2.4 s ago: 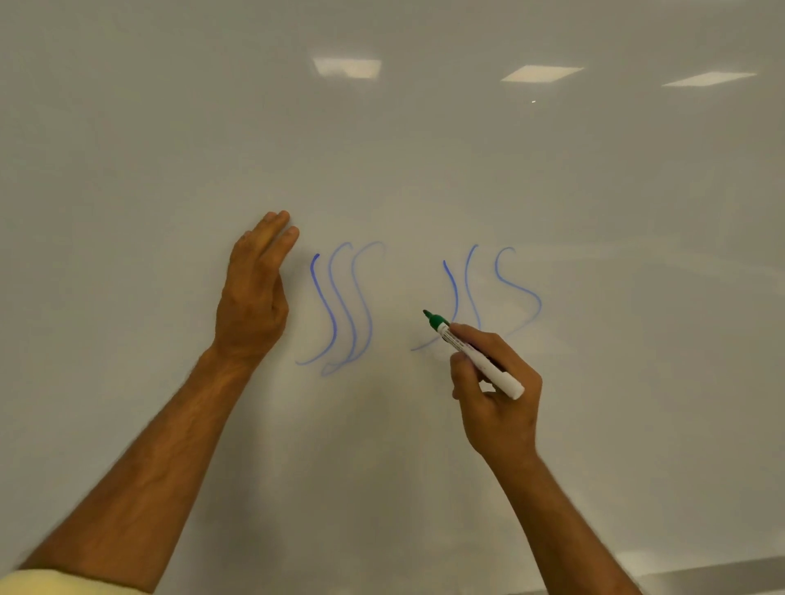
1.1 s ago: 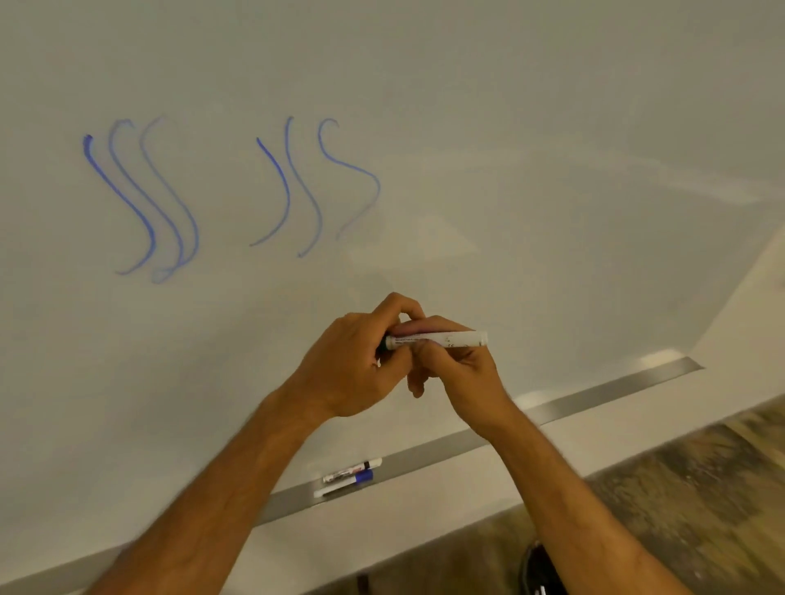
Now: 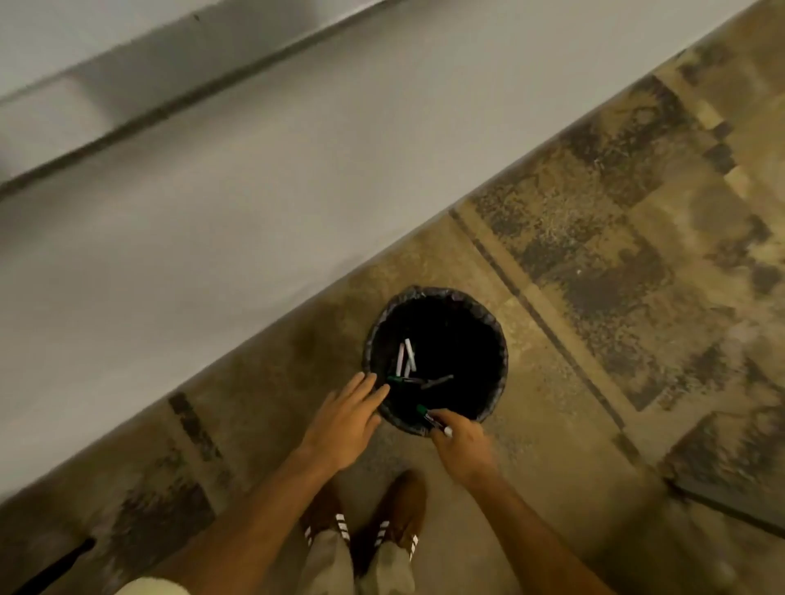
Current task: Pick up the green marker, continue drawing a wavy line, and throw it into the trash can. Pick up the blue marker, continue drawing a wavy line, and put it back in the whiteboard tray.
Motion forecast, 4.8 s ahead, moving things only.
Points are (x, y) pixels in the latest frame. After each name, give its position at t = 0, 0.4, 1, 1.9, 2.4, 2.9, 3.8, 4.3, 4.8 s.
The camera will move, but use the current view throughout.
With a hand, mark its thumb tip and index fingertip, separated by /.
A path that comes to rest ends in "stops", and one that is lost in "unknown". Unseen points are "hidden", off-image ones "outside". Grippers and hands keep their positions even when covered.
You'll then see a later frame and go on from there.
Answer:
green marker: (434, 422) (422, 405) hidden hidden hidden hidden hidden hidden hidden
left hand: (379, 412)/(385, 379) (393, 397)/(401, 373) outside outside unknown
right hand: (432, 431)/(427, 413) (435, 420)/(427, 405) outside outside unknown

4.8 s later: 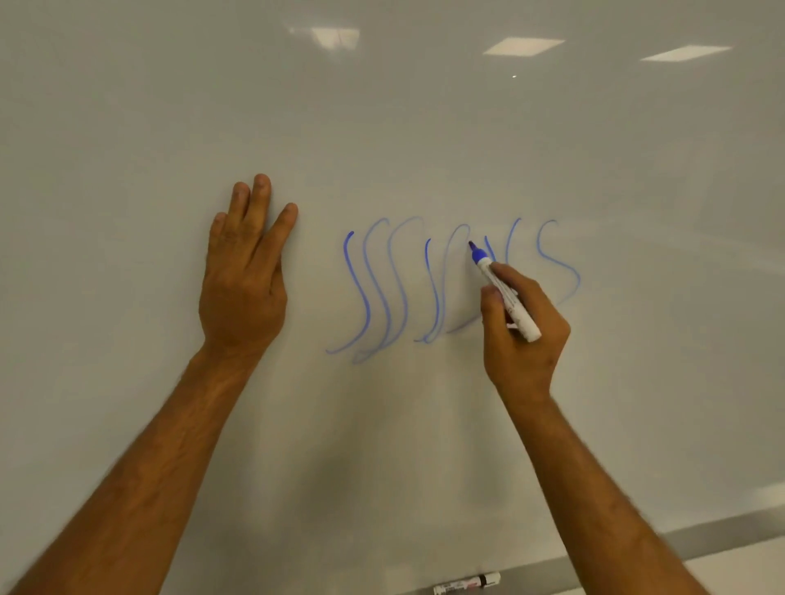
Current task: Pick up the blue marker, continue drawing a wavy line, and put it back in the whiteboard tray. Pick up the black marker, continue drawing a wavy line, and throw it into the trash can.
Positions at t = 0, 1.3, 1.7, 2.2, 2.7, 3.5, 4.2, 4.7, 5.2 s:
blue marker: (505, 292) (509, 398) (453, 423) (317, 491) outside outside stops
black marker: (466, 584) (466, 584) (466, 584) (466, 584) (466, 584) (466, 584) (466, 584) (466, 570) (537, 440)
left hand: (261, 241)/(282, 202) (474, 410)/(467, 364) (418, 427)/(432, 385) (275, 509)/(280, 490) outside outside outside/(421, 593) (452, 569)/(451, 559) (568, 441)/(575, 416)
right hand: (492, 290)/(492, 271) (517, 375)/(485, 396) (448, 402)/(435, 428) (341, 482)/(335, 484) outside/(305, 591) outside outside/(489, 575) (500, 584)/(492, 552) (520, 451)/(513, 453)

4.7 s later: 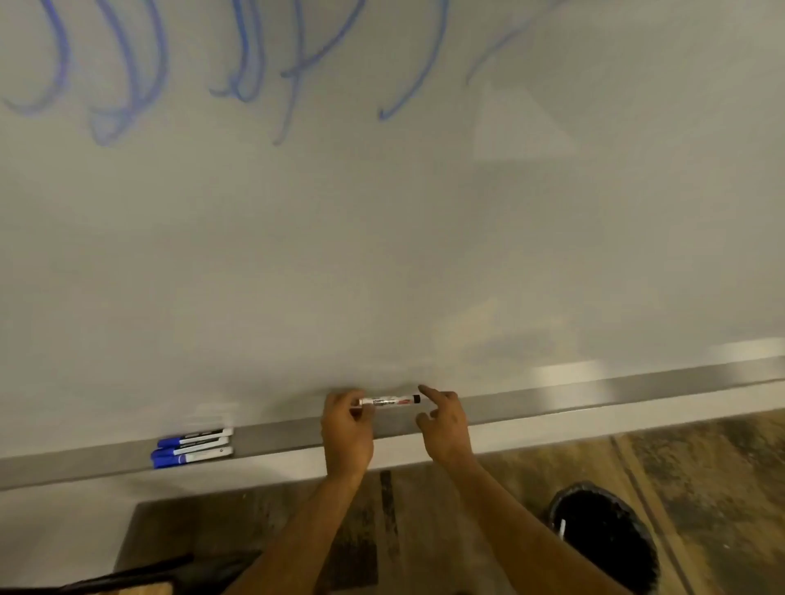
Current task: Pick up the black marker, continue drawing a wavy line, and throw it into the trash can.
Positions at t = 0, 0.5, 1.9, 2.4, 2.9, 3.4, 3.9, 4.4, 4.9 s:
black marker: (391, 401) (466, 291) hidden hidden outside (406, 147) hidden (423, 163) (671, 434)
left hand: (370, 404)/(370, 395) (495, 298)/(519, 257) unknown
right hand: (423, 416)/(422, 388) (426, 304)/(403, 309) unknown

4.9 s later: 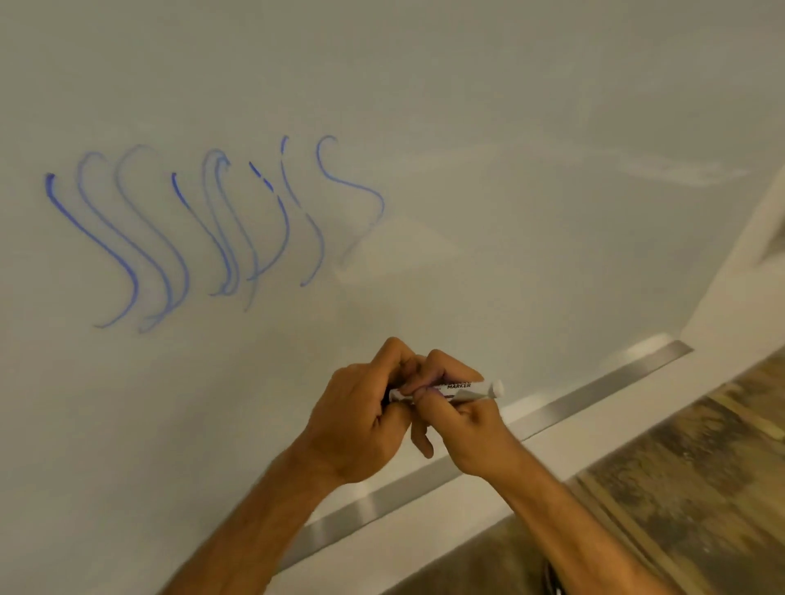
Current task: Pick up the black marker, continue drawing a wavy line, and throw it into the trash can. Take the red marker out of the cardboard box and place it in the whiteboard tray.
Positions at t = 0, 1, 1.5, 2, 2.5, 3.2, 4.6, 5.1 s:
black marker: (446, 393) (625, 556) outside hidden hidden hidden hidden hidden
left hand: (417, 388)/(423, 385) (572, 530)/(563, 508) (568, 590)/(557, 562) (549, 515)/(531, 491) outside/(374, 577) outside outside outside
right hand: (413, 381)/(403, 393) (620, 553)/(612, 548) outside (566, 529)/(554, 517) (401, 589)/(387, 574) outside outside outside

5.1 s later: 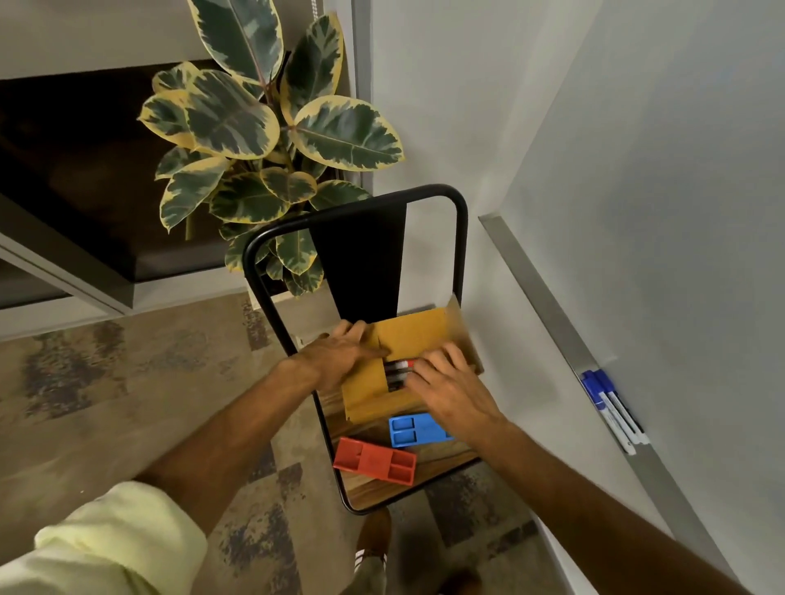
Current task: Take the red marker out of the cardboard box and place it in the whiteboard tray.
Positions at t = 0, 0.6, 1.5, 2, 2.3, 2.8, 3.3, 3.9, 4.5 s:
yellow cardboard box: (402, 362) (385, 372) (388, 371) (387, 339) stops
bunch of red markers: (399, 371) (399, 371) (348, 382) (731, 475) outside outside outside outside outside
left hand: (349, 373)/(389, 347) (319, 379)/(324, 382) (321, 387)/(331, 376) (504, 399)/(513, 365) (731, 508)/(747, 500) outside outside (763, 593)/outside outside
right hand: (426, 388)/(413, 379) (381, 382)/(375, 373) (378, 384)/(374, 380) (554, 375)/(549, 363) (766, 511)/(751, 483) outside outside outside outside

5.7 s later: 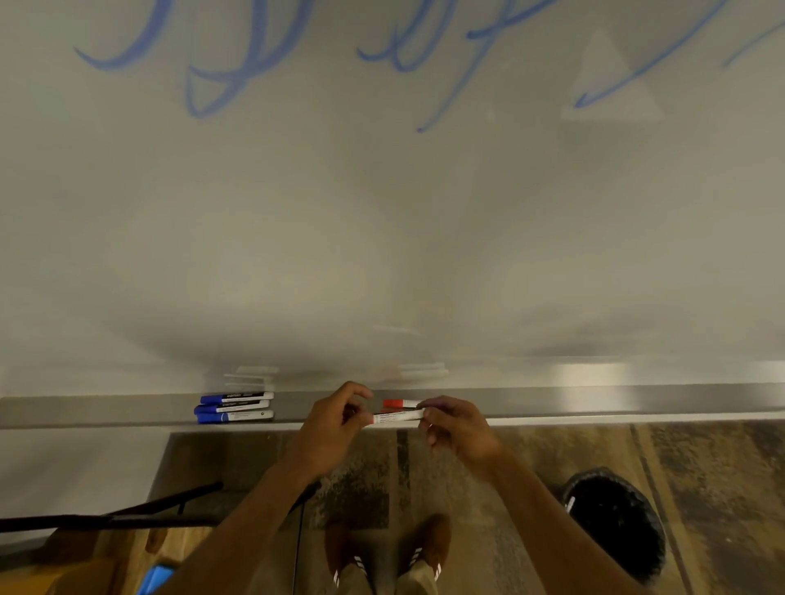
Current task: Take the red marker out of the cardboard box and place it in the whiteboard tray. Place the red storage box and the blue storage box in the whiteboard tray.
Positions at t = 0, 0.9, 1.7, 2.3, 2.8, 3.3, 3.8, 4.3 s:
bunch of red markers: (396, 413) (414, 403) stops
red storage box: outside outside outside outside outside (310, 426) (338, 404) (338, 403)
blue storage box: (155, 580) (155, 580) (155, 580) outside (246, 483) (450, 402) (504, 400) (487, 400)
left hand: (370, 414)/(373, 398) (344, 442)/(338, 411) outside outside outside/(196, 585) (314, 446)/(311, 413) (330, 439)/(340, 404) (336, 435)/(347, 404)
right hand: (426, 416)/(418, 411) (434, 405)/(431, 402) (180, 581)/(174, 563) outside (234, 514)/(231, 475) (455, 430)/(456, 391) (510, 427)/(513, 402) (492, 426)/(492, 402)

